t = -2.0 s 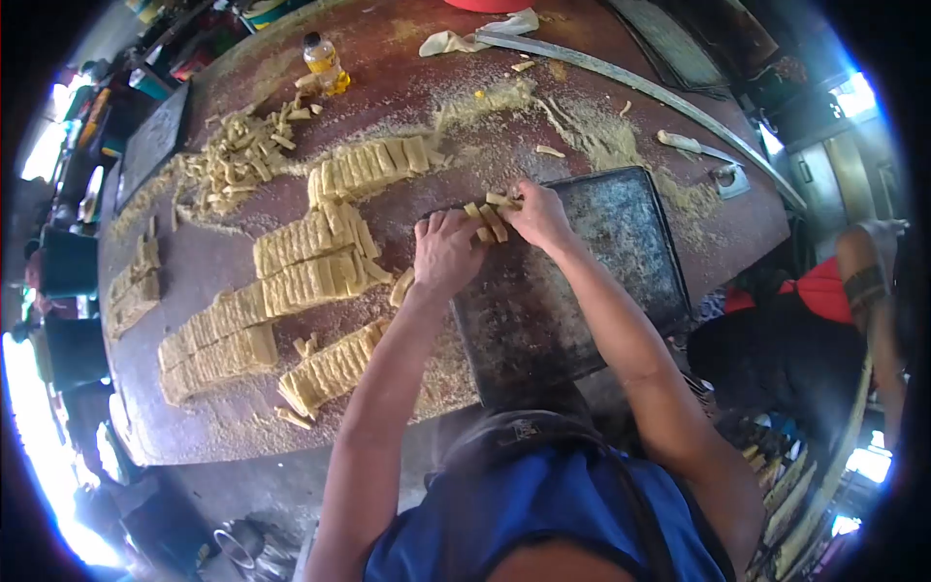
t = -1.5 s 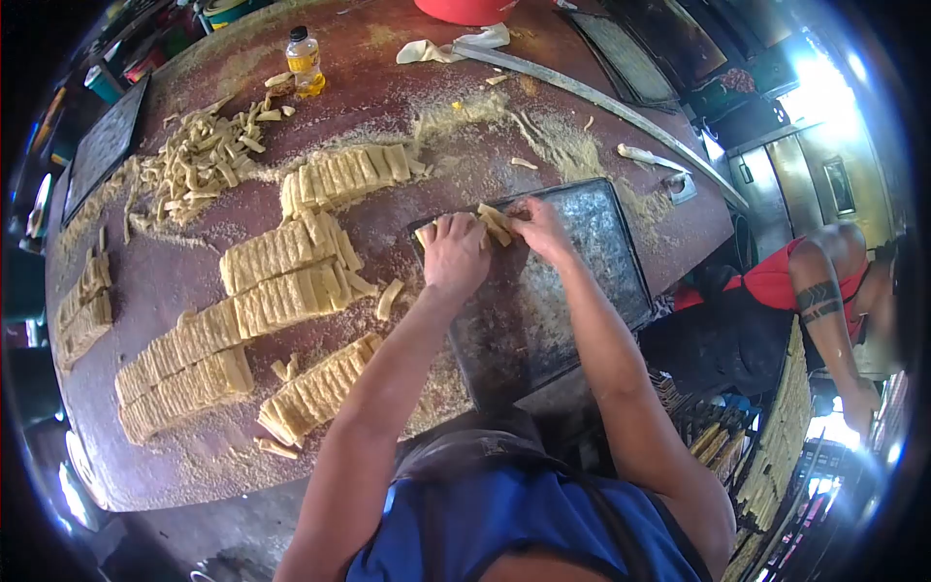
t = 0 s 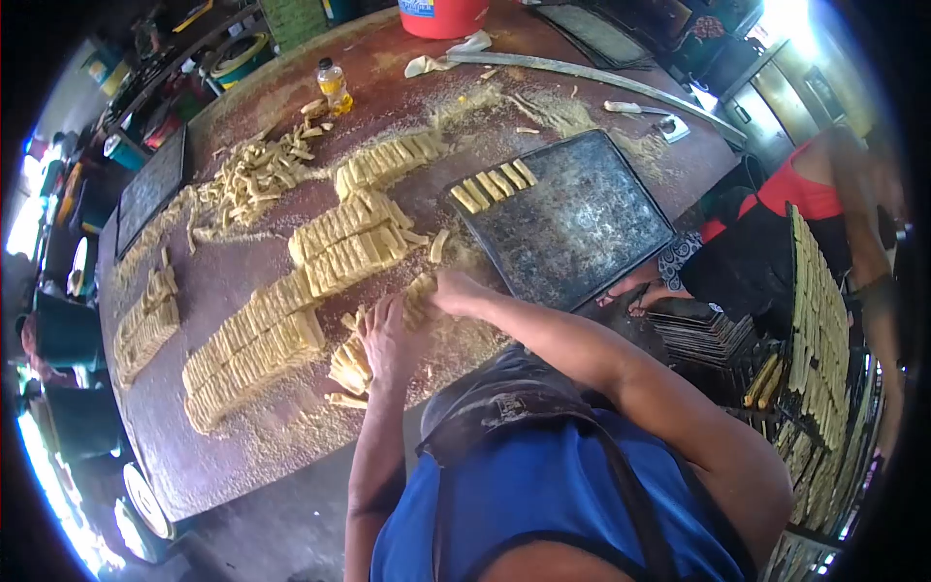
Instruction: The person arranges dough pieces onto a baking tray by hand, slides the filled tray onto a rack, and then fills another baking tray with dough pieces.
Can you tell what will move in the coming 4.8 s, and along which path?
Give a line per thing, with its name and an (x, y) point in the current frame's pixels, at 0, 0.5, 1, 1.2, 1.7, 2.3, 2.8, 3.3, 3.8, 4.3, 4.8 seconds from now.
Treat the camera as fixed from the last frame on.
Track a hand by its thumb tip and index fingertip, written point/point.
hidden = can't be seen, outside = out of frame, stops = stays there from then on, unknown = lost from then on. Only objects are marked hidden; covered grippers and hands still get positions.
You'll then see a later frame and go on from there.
bunch of dough strips: (422, 291) (480, 233) (539, 163) (539, 156) (543, 158) (539, 162) (548, 162) (558, 160) (564, 156) (566, 154) (555, 156)
left hand: (426, 325)/(399, 295) (422, 292)/(401, 271) (516, 200)/(507, 183) (540, 180)/(532, 160) (543, 168)/(538, 159) (545, 185)/(540, 170) (547, 180)/(538, 163) (563, 175)/(554, 158) (570, 170)/(562, 151) (576, 164)/(570, 146) (372, 280)/(360, 271)
right hand: (430, 295)/(439, 290) (477, 230)/(469, 227) (537, 162)/(541, 155) (538, 163)/(542, 157) (549, 158)/(552, 154) (543, 166)/(546, 158) (556, 158)/(562, 144) (566, 160)/(561, 145) (575, 150)/(573, 140) (580, 148)/(578, 140) (467, 253)/(464, 250)

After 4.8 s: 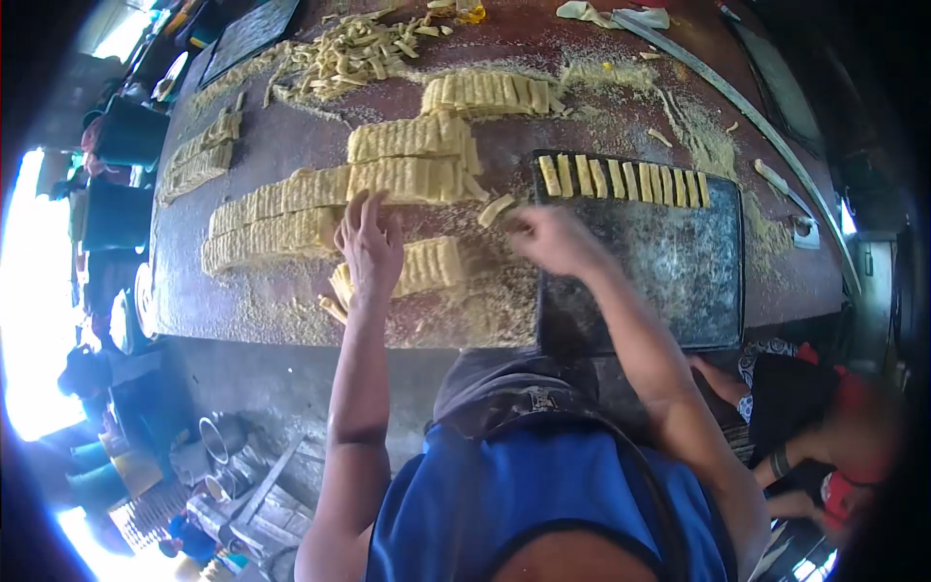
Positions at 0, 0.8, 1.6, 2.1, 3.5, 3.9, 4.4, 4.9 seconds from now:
bunch of dough strips: (452, 260) (471, 260) (720, 192) stops
curved dough strip: (495, 210) (495, 210) (495, 210) (495, 210) (495, 210) (495, 210) (466, 234) (552, 215)
left hand: (399, 218)/(390, 205) (412, 265)/(405, 243) (709, 213)/(711, 194) (718, 214)/(719, 188) (556, 247)/(553, 215) (514, 242)/(502, 217) (476, 246)/(474, 225) (574, 241)/(574, 214)
right hand: (509, 242)/(510, 234) (467, 244)/(457, 249) (720, 193)/(726, 186) (733, 197)/(739, 186) (574, 217)/(573, 209) (557, 204)/(552, 193) (581, 202)/(587, 190) (590, 215)/(594, 203)

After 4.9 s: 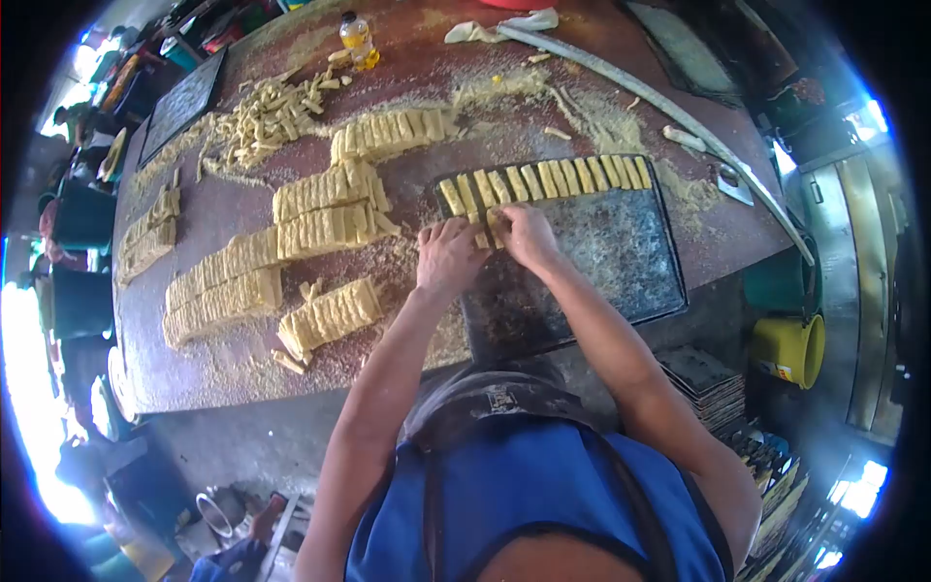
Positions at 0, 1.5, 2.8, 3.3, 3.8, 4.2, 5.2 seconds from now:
bunch of dough strips: (364, 301) (455, 253) (546, 220) (564, 215) (569, 213) (538, 220) (538, 220)
bunch of dough strips: hidden (362, 304) (362, 304) (362, 304) (362, 304) (362, 304) (583, 198)
left hand: (484, 251)/(479, 227) (341, 315)/(319, 295) (539, 243)/(532, 215) (577, 242)/(571, 213) (534, 241)/(520, 211) (335, 342)/(303, 305) (471, 264)/(454, 238)
right hand: (496, 223)/(498, 212) (448, 261)/(445, 248) (561, 216)/(562, 201) (578, 212)/(584, 198) (586, 197)/(586, 199) (404, 287)/(409, 274) (582, 214)/(589, 196)

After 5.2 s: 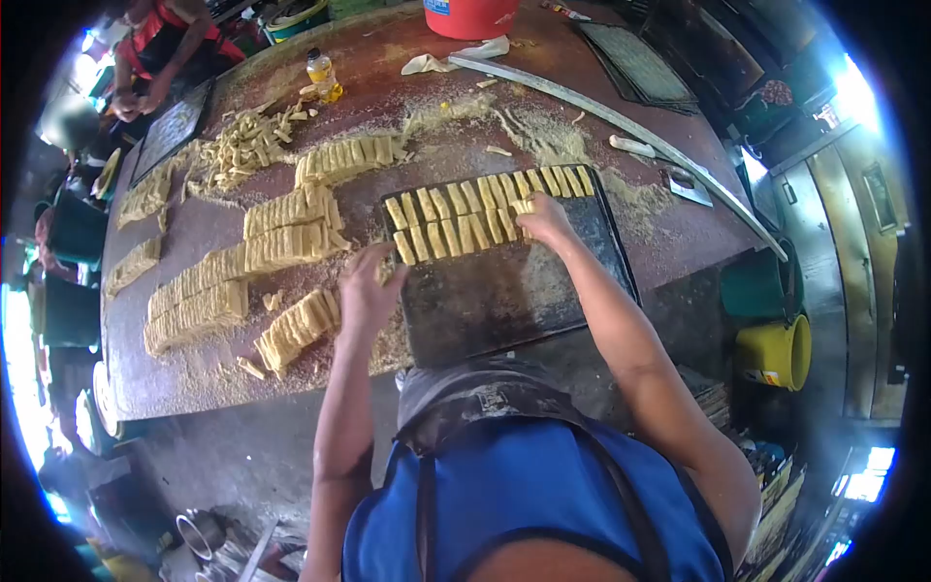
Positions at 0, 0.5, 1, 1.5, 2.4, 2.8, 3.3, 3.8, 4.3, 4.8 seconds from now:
bunch of dough strips: (522, 208) (531, 216) (551, 211) (568, 214) (552, 216) stops
dough strip: hidden (350, 312) (350, 312) (350, 312) (349, 313) (367, 285) (591, 212) stops
dough strip: hidden hidden hidden hidden hidden (298, 312) (414, 293) (412, 285) stops
left hand: (404, 268)/(389, 245) (534, 244)/(527, 216) (542, 239)/(536, 209) (564, 236)/(560, 209) (302, 320)/(286, 305) (306, 317)/(293, 299) (406, 280)/(400, 266) (423, 309)/(408, 278) (306, 347)/(282, 305) (299, 342)/(276, 310)
right hand: (518, 221)/(527, 205) (537, 217)/(542, 199) (559, 212)/(564, 196) (575, 214)/(579, 200) (349, 307)/(354, 290) (366, 303)/(369, 290) (588, 206)/(591, 198) (515, 220)/(516, 217) (315, 302)/(334, 292) (335, 290)/(347, 283)

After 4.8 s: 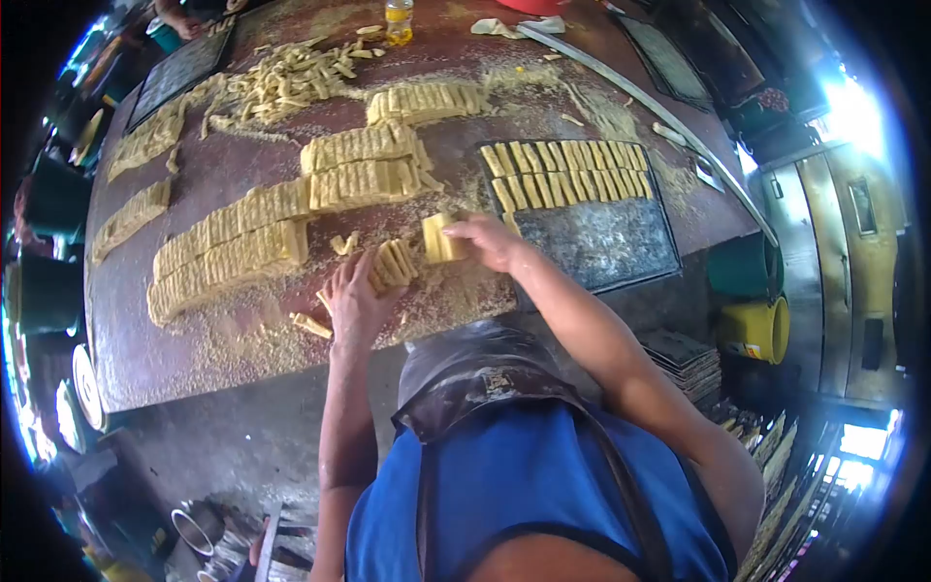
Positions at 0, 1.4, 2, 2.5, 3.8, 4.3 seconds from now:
bunch of dough strips: (444, 237) (551, 227) (574, 223) (586, 220) (563, 223) (563, 223)
left hand: (399, 287)/(370, 250) (547, 251)/(542, 224) (565, 252)/(562, 222) (582, 243)/(578, 214) (387, 292)/(361, 254) (410, 286)/(361, 251)
right hand: (445, 229)/(442, 226) (548, 224)/(555, 217) (569, 223)/(579, 209) (586, 221)/(589, 206) (377, 259)/(394, 257) (384, 262)/(393, 241)

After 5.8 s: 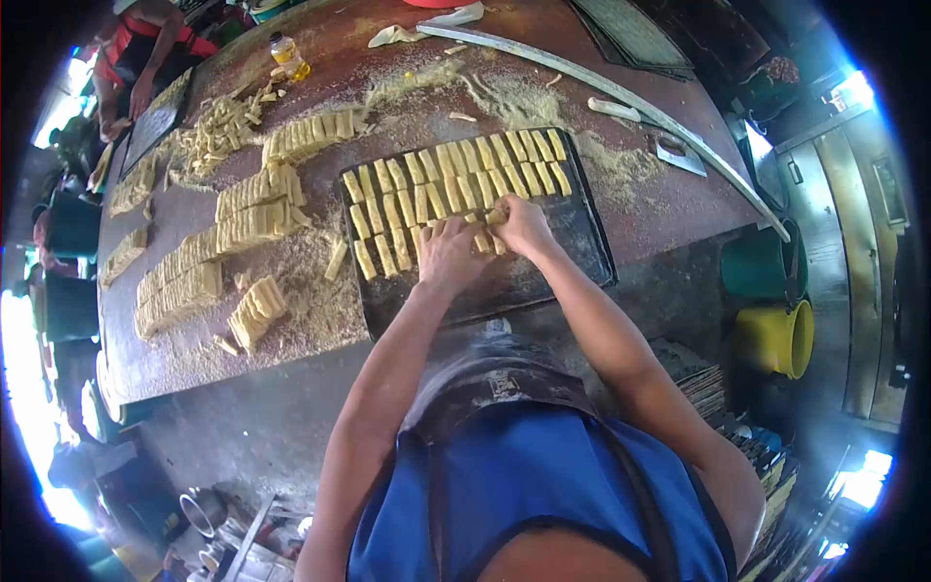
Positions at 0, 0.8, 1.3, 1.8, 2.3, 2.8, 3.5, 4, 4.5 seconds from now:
bunch of dough strips: (492, 227) (516, 219) (499, 226) stops
dough strip: (336, 260) (336, 260) (336, 260) (332, 262) (533, 212) (538, 216) stops
small bunch of dough strips: (269, 295) (269, 295) (269, 295) (269, 295) (269, 295) (269, 295) (264, 294) (276, 273) (527, 190)
left hand: (488, 258)/(478, 227) (500, 251)/(496, 221) (465, 248)/(454, 218) (259, 288)/(248, 281) (311, 259)/(307, 246) (335, 288)/(327, 275) (257, 333)/(230, 305) (258, 326)/(240, 302) (303, 278)/(294, 264)
right hand: (493, 226)/(501, 207) (525, 216)/(533, 207) (520, 192)/(525, 192) (333, 269)/(328, 268) (529, 211)/(536, 194) (536, 199)/(542, 192) (257, 297)/(272, 291) (271, 273)/(278, 263) (525, 191)/(528, 178)

